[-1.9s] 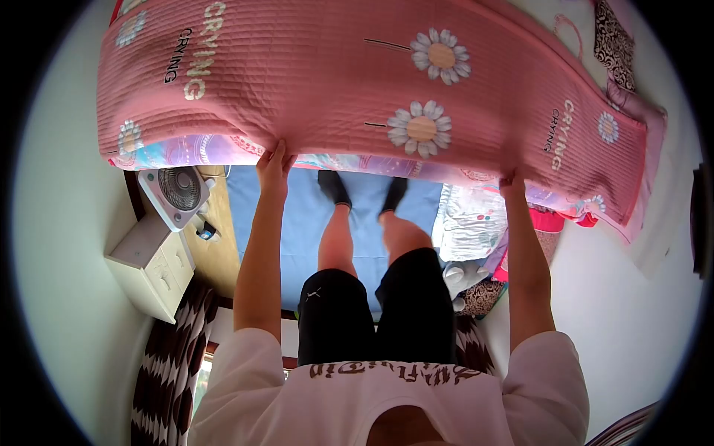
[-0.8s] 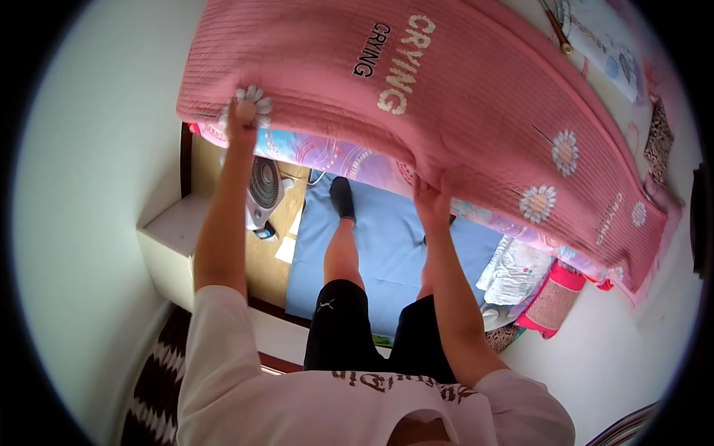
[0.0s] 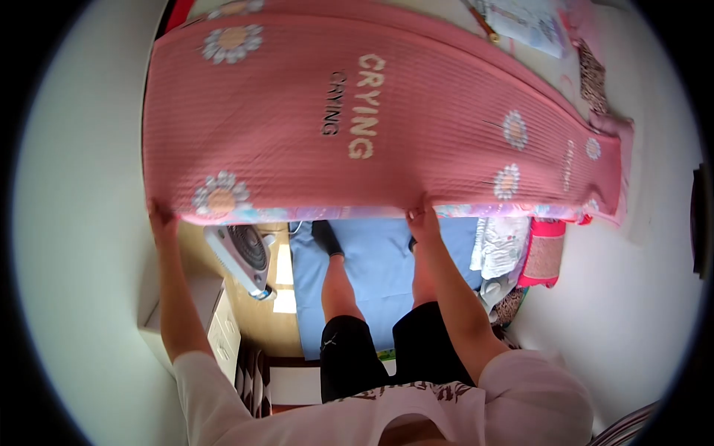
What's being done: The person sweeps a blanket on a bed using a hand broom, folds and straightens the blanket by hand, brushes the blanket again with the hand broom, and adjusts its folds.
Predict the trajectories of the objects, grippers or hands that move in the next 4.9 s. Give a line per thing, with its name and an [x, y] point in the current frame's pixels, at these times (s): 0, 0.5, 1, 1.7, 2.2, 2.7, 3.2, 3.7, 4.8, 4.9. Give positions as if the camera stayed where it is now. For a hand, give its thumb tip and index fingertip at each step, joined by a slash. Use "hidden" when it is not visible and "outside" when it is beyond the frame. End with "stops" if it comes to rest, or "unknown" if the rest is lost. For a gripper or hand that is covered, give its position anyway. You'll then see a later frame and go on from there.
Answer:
pink quilted daisy blanket: [418, 123] [447, 120] [444, 114] [434, 104] [427, 101] [429, 90] [410, 88] [385, 91] [367, 86] [369, 83]
left hand: [152, 203]/[155, 198] [199, 170]/[182, 160] [323, 83]/[308, 63] [310, 18]/[307, 13] [333, 10]/[327, 4] [333, 16]/outside [199, 37]/[182, 37] [143, 89]/[138, 98] [133, 113]/[131, 124] [131, 113]/[130, 124]
right hand: [427, 196]/[421, 193] [454, 182]/[467, 177] [456, 86]/[470, 74] [489, 52]/[490, 53] [477, 52]/[480, 52] stops

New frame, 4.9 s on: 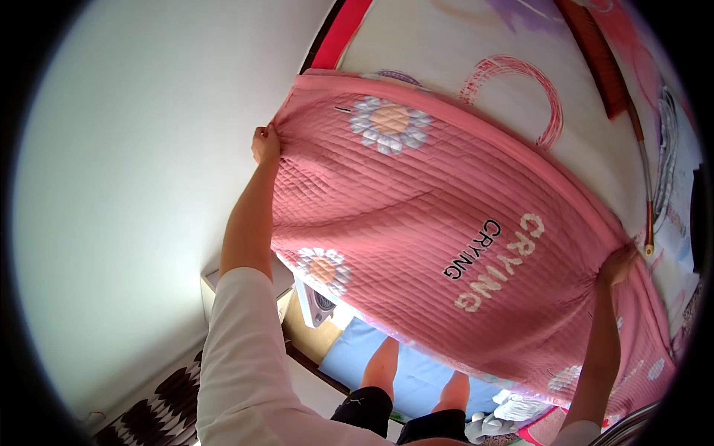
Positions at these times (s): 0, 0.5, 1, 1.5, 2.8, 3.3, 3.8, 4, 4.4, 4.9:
pink quilted daisy blanket: [508, 256] [504, 263] [486, 284] [534, 266] [508, 302] [540, 322] [585, 347] [598, 365] [609, 361] [614, 355]
left hand: [271, 123]/[267, 130] [266, 181]/[265, 185] [249, 208]/[254, 215] [254, 201]/[251, 207] [328, 227]/[324, 200] [357, 244]/[346, 215] [469, 291]/[464, 267] [546, 356]/[555, 340] [601, 343]/[612, 331] [607, 339]/[618, 325]
right hand: [627, 247]/[630, 243] [627, 244]/[631, 241] [623, 260]/[636, 253] [530, 333]/[551, 326] [486, 295]/[506, 276] [485, 295]/[510, 278] [573, 369]/[583, 359] [601, 383]/[609, 378] [647, 350]/[654, 344] [662, 334]/[666, 331]

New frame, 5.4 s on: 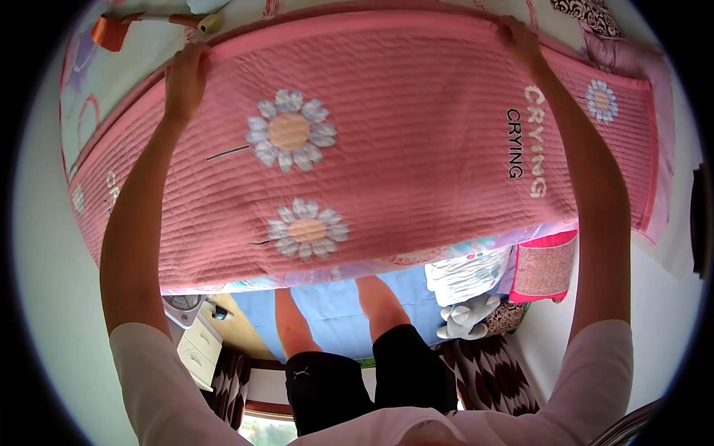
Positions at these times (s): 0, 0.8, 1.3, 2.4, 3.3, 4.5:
pink quilted daisy blanket: [346, 151] [430, 137] [504, 105] [469, 127] [522, 150] [517, 176]
left hand: [212, 57]/[211, 52] [435, 55]/[429, 27] [438, 46]/[431, 22] [444, 50]/[436, 24] [451, 56]/[443, 27] [485, 137]/[494, 111]
right hand: [494, 28]/[496, 27] [509, 37]/[513, 29] [648, 95]/[645, 80] [579, 129]/[589, 113] [642, 182]/[650, 185] [654, 201]/[655, 192]

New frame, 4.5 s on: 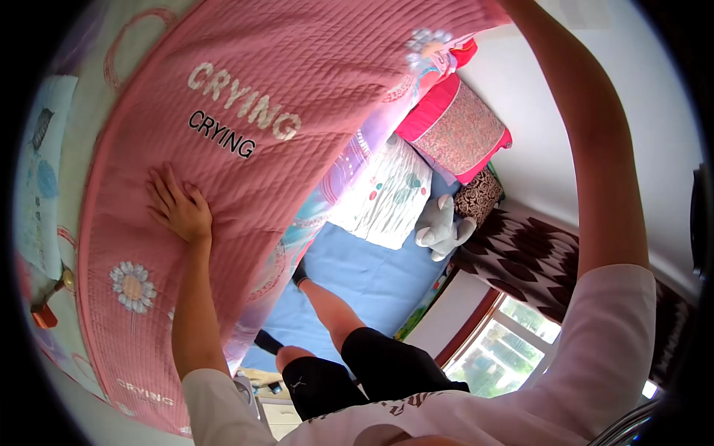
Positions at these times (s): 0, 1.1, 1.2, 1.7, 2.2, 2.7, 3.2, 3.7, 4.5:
pink quilted daisy blanket: [190, 212] [192, 243] [192, 243] [236, 176] [254, 133] [230, 112] [228, 131] [237, 122] [220, 120]
left hand: [187, 180]/[168, 161] [186, 179]/[168, 154] [187, 176]/[169, 150] [239, 150]/[213, 137] [301, 202]/[305, 211] [301, 171]/[301, 174] [326, 145]/[321, 143] [391, 92]/[369, 86] outside
right hand: outside [260, 166]/[243, 148] [260, 166]/[243, 147] [341, 107]/[327, 86] outside outside outside outside outside

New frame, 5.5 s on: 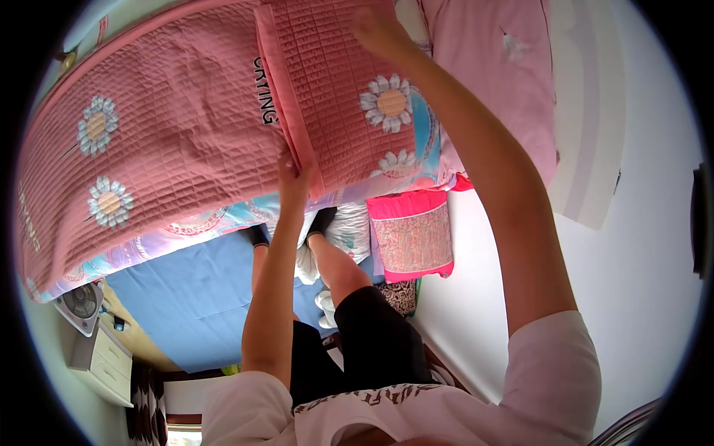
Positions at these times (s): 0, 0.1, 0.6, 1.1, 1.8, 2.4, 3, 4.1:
pink quilted daisy blanket: [206, 123] [206, 124] [201, 116] [201, 117] [215, 122] [195, 125] [185, 126] [212, 127]
left hand: [304, 155]/[298, 154] [327, 162]/[302, 150] [270, 132]/[265, 128] [282, 20]/[281, 33] [260, 34]/[258, 38] [282, 137]/[261, 139] [257, 69]/[228, 59] outside
right hand: [348, 28]/[353, 21] [381, 56]/[393, 44] [385, 134]/[396, 132] [386, 133]/[391, 132] [391, 141]/[394, 137] [392, 141]/[393, 139] [393, 139]/[389, 136] [411, 137]/[394, 141]

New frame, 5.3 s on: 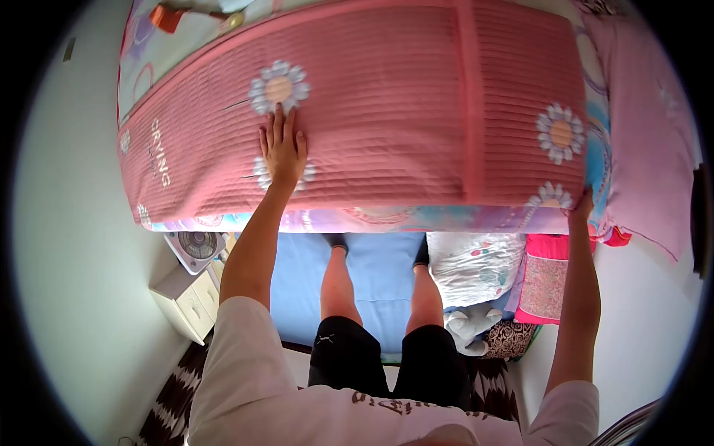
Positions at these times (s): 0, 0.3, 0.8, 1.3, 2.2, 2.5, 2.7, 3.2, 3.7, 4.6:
pink quilted daisy blanket: [351, 123] [314, 125] [298, 128] [298, 117] [338, 121] stops
hand broom with orange bristles: [190, 13] [190, 13] [190, 13] [190, 13] [206, 47] [194, 68] [320, 61] [549, 113] [564, 173] [273, 140]
left hand: [299, 132]/[291, 108] [213, 210]/[204, 221] [216, 210]/[222, 212] [203, 156]/[194, 142] [208, 147]/[194, 134] [208, 147]/[195, 135] [210, 148]/[197, 136] [249, 177]/[237, 159] [255, 175]/[244, 158] [225, 174]/[213, 157]
right hand: [588, 185]/[579, 179] [508, 230]/[505, 224] [387, 199]/[387, 203] [320, 114]/[334, 95] [192, 73]/[193, 66] [204, 142]/[218, 125] [347, 217]/[357, 199] [504, 225]/[496, 233] [496, 271]/[493, 271] [270, 244]/[283, 234]

